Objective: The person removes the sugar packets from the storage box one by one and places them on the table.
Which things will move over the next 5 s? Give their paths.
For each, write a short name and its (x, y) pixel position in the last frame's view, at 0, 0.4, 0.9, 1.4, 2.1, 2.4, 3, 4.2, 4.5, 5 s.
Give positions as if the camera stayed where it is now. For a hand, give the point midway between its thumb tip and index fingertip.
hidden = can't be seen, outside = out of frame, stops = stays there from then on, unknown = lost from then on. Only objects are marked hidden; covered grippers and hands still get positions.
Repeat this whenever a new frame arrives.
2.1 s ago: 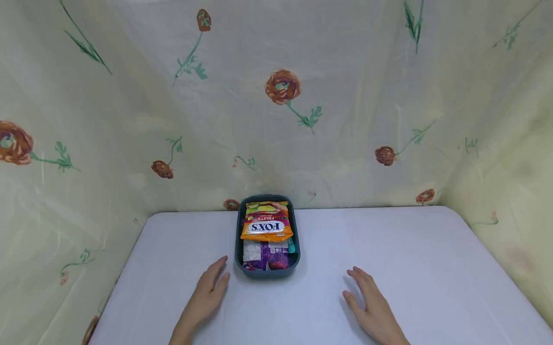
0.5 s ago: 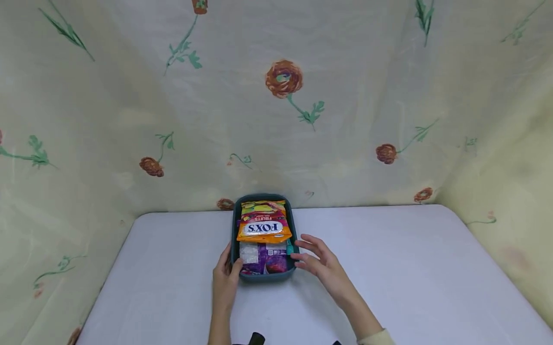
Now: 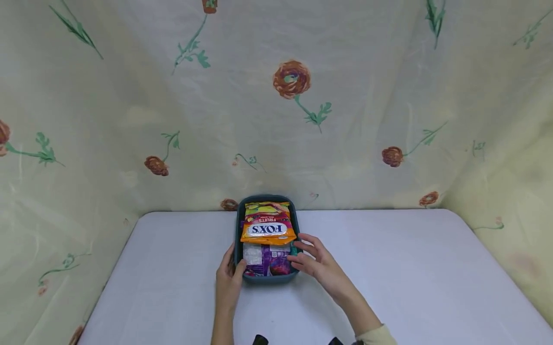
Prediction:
orange Fox's Fruits candy bag: (267, 222) (267, 222) (266, 220) (263, 221) (267, 224) (268, 225) (272, 225) (293, 223) (296, 223) (303, 221)
right hand: (307, 237) (302, 230) (298, 220) (294, 214) (293, 219) (294, 221) (303, 222) (323, 219) (326, 218) (333, 217)

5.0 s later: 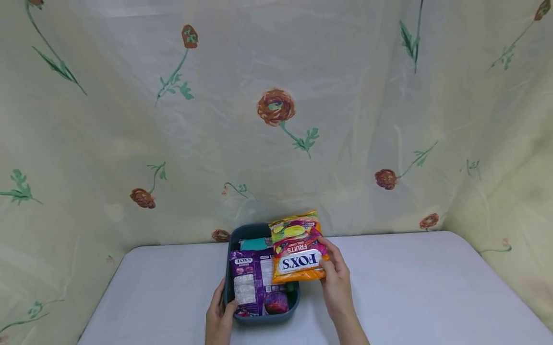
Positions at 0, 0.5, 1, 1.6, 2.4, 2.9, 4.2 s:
orange Fox's Fruits candy bag: (297, 247) (304, 246) (309, 246) (313, 249) (319, 253) (317, 258) (317, 265)

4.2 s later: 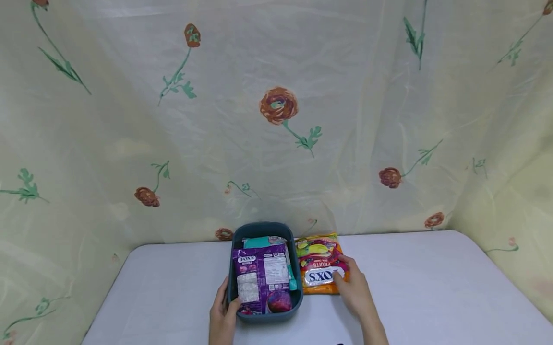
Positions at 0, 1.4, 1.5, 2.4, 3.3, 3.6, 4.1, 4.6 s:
right hand: (343, 257) (335, 250) (333, 251) (311, 256) (298, 255) (291, 257) stops

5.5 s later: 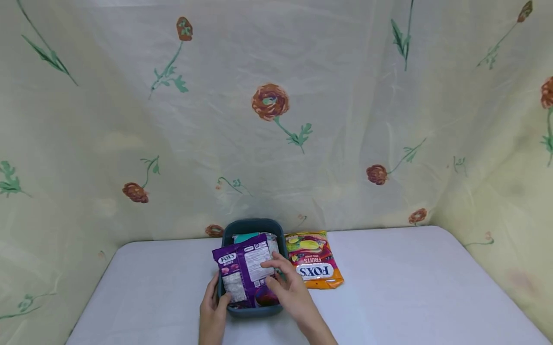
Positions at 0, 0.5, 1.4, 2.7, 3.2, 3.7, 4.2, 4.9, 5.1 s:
purple Fox's candy bag: (245, 270) (242, 272) (240, 273) (261, 262) (271, 259) (282, 256) (291, 252) (300, 250) (305, 250)
right hand: (277, 261) (269, 277) (268, 280) (291, 252) (301, 248) (311, 245) (320, 242) (331, 239) (335, 238)

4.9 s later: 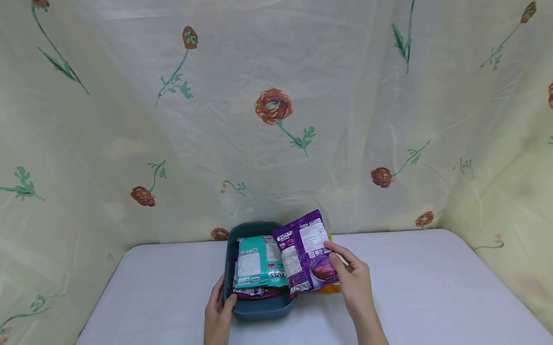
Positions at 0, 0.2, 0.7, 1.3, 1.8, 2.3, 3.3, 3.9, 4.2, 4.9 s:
purple Fox's candy bag: (305, 253) (309, 253) (316, 251) (324, 251) (332, 252) (341, 253) (353, 254) (355, 255) stops
right hand: (335, 242) (339, 241) (346, 241) (353, 241) (359, 242) (367, 243) (377, 245) (382, 246) stops

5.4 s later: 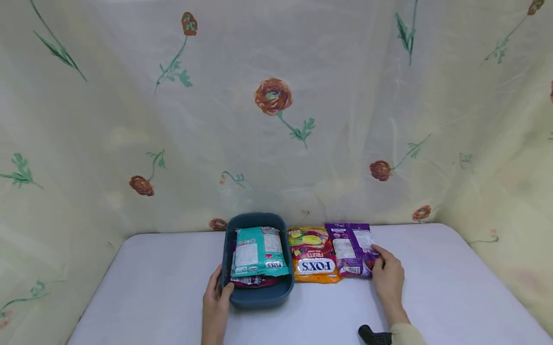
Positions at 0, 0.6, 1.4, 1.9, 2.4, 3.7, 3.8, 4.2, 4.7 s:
right hand: (381, 245) (381, 246) (398, 255) (388, 244) (304, 239) (277, 242) (277, 243) (274, 247) (275, 247)

